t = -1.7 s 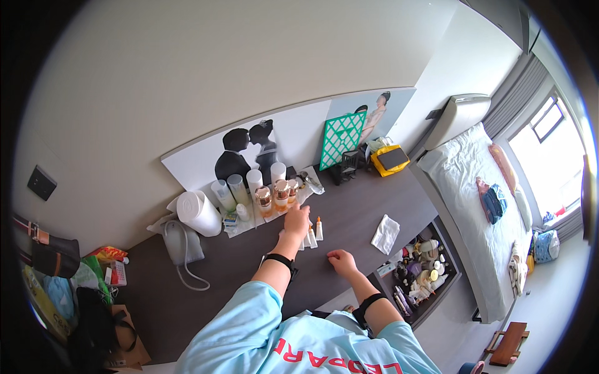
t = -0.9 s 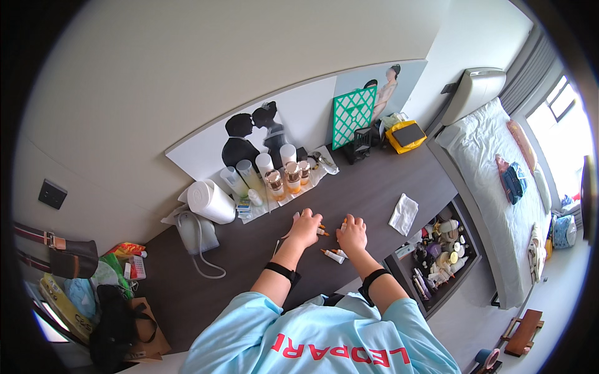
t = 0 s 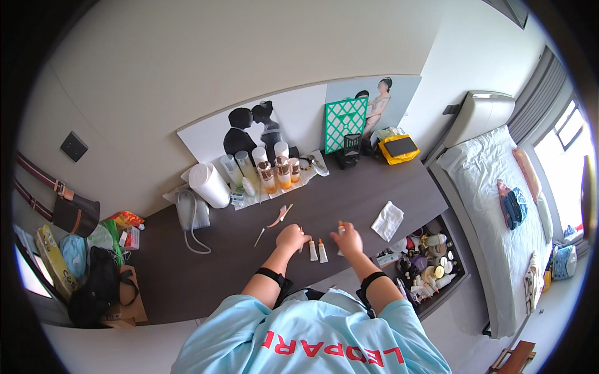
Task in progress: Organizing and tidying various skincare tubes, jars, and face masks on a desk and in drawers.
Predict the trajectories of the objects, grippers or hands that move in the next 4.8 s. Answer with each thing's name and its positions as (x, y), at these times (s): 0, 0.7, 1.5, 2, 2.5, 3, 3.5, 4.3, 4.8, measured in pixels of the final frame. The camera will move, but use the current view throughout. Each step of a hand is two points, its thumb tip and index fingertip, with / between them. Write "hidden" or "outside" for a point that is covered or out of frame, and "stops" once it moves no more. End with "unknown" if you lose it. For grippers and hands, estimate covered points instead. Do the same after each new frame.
bunch of small white tubes with orange caps: (301, 236) (333, 247) (385, 281) (410, 286) (412, 283) (408, 288) stops
bunch of small white tubes with orange caps: (341, 229) (375, 259) (415, 289) (423, 289) stops
left hand: (308, 233)/(301, 230) (340, 246)/(337, 250) (401, 278)/(397, 282) (421, 285)/(418, 287) (424, 287)/(421, 287) (422, 277)/(419, 279) (355, 234)/(354, 236) (289, 219)/(286, 211) (282, 232)/(279, 226)
right hand: (340, 232)/(349, 224) (365, 257)/(364, 259) (419, 292)/(416, 289) (430, 301)/(428, 298) (429, 302)/(427, 299) (431, 302)/(429, 299) (404, 256)/(402, 254) (346, 242)/(343, 241) (347, 239)/(344, 240)

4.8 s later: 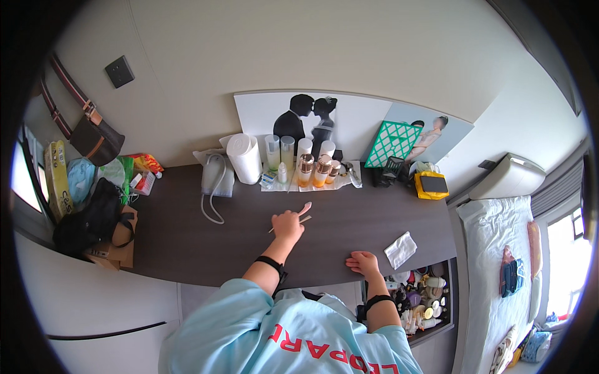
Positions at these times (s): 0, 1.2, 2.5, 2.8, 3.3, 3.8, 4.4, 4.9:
pink eyebrow razor and thin makeup tools: (302, 211) (306, 208) (396, 294) (388, 300) (384, 303) (391, 294) stops
left hand: (298, 225)/(296, 218) (303, 214)/(308, 201) (390, 295)/(377, 297) (381, 297)/(368, 299) (373, 294)/(369, 294) (380, 291)/(379, 290) (389, 278)/(391, 277) (378, 276)/(387, 259)
right hand: (355, 251)/(352, 252) (355, 251)/(351, 252) (388, 318)/(388, 316) (385, 320)/(385, 317) (387, 320)/(387, 318) (403, 342)/(412, 344) (406, 334)/(414, 334) (403, 320)/(416, 323)

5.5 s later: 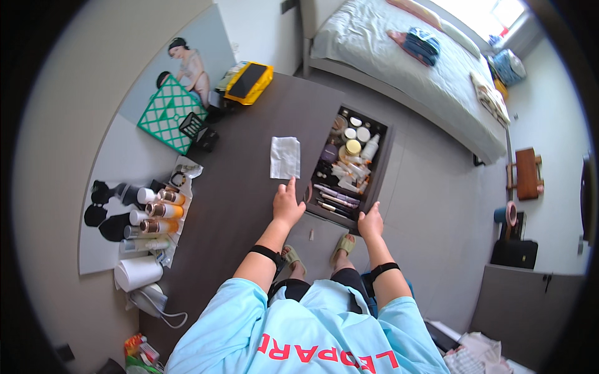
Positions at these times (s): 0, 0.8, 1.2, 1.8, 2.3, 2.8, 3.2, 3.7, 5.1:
small white tube with orange cap: (312, 235) (312, 235) (312, 235) (312, 235) (306, 240) (307, 232) (317, 246) (345, 235) hidden
dark drawer of jars and cosmetics: (348, 168) (348, 168) (348, 168) (348, 168) (348, 168) (348, 168) (348, 168) (348, 168) (324, 157)
left hand: (302, 201)/(292, 175) (323, 227)/(320, 208) (331, 247)/(330, 233) (316, 236)/(313, 235) (311, 244)/(306, 239) (308, 235)/(306, 231) (313, 247)/(312, 247) (342, 242)/(341, 238) (287, 188)/(272, 186)
right hand: (362, 211)/(380, 200) (336, 215)/(349, 200) (348, 246)/(344, 244) (344, 255)/(341, 253) (341, 252)/(338, 251) (340, 253)/(337, 252) (336, 254)/(334, 253) (348, 227)/(339, 225) (317, 185)/(319, 190)

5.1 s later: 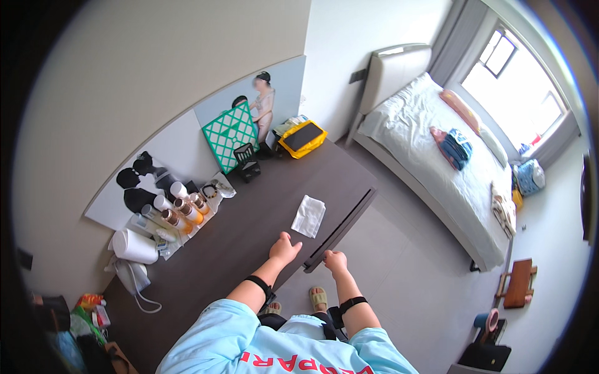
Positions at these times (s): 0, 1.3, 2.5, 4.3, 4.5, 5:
dark drawer of jars and cosmetics: (341, 229) (328, 232) hidden hidden hidden hidden
dark drawer of face masks and accessories: hidden hidden (252, 312) (278, 320) (281, 322) (285, 324)
left hand: (300, 244)/(287, 237) (234, 308)/(229, 307) (228, 330)/(235, 320) (275, 355)/(274, 357) (280, 360)/(280, 363) (285, 363)/(289, 367)
right hand: (325, 251)/(325, 256) (293, 249)/(293, 257) (238, 286)/(248, 293) (298, 331)/(301, 329) (304, 335)/(307, 334) (314, 340)/(314, 340)

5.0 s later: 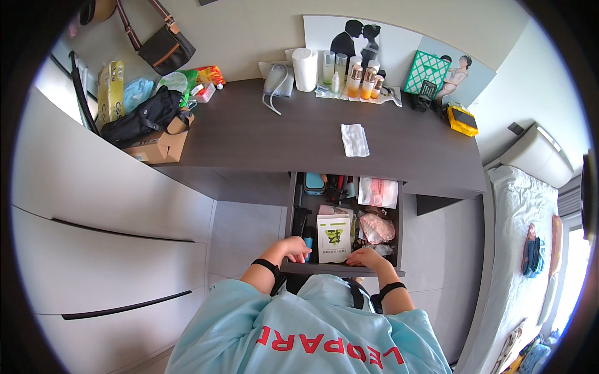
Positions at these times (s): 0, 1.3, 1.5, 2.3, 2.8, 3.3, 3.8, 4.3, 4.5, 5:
white face mask packets with green print: (334, 237) (314, 222) (298, 220) (303, 205) (245, 126) stops
pink face mask packets: (332, 210) (341, 220) (331, 219) (334, 224) (327, 193) (278, 114) stops
yellow-green face mask packets: hidden (336, 237) (336, 237) (336, 237) (336, 237) (336, 237) (335, 235) (337, 238) (327, 208) (288, 137)
left hand: (310, 249)/(305, 256) (311, 225)/(308, 221) (292, 219)/(291, 215) (292, 201)/(296, 201) (266, 155)/(270, 155) (281, 196)/(284, 196) (303, 207)/(306, 209) (288, 207)/(291, 208) (283, 206)/(286, 208) (286, 209)/(291, 210)
right hand: (350, 254)/(348, 257) (343, 227)/(349, 225) (337, 221)/(345, 224) (344, 216)/(344, 214) (348, 189)/(346, 184) (309, 156)/(306, 152) (338, 234)/(346, 211) (341, 229)/(343, 221) (333, 194)/(335, 193) (352, 185)/(348, 184)

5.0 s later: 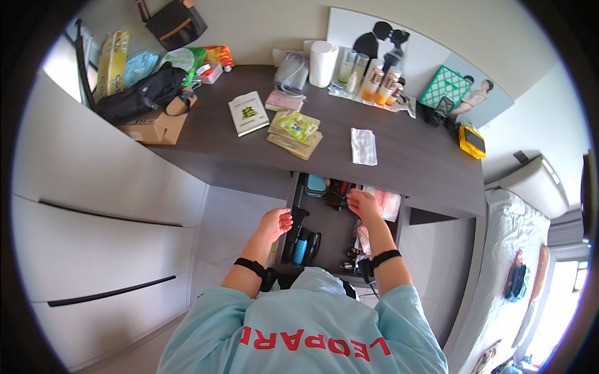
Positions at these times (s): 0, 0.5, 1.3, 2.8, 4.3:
clear bag with pink floral contents: (363, 238) (379, 237) (358, 234) (432, 151) (432, 151)
clear bag of small dark items: hidden hidden (366, 258) (417, 180) (417, 180)
translucent pouch with round white items: hidden hidden hidden (358, 228) (401, 154)
left hand: (285, 207)/(290, 209) (358, 235)/(346, 229) (336, 221)/(339, 223) (346, 216)/(345, 217) (388, 163)/(385, 157)
right hand: (356, 190)/(353, 189) (371, 248)/(373, 240) (370, 262)/(373, 246) (373, 234)/(375, 225) (425, 169)/(428, 163)

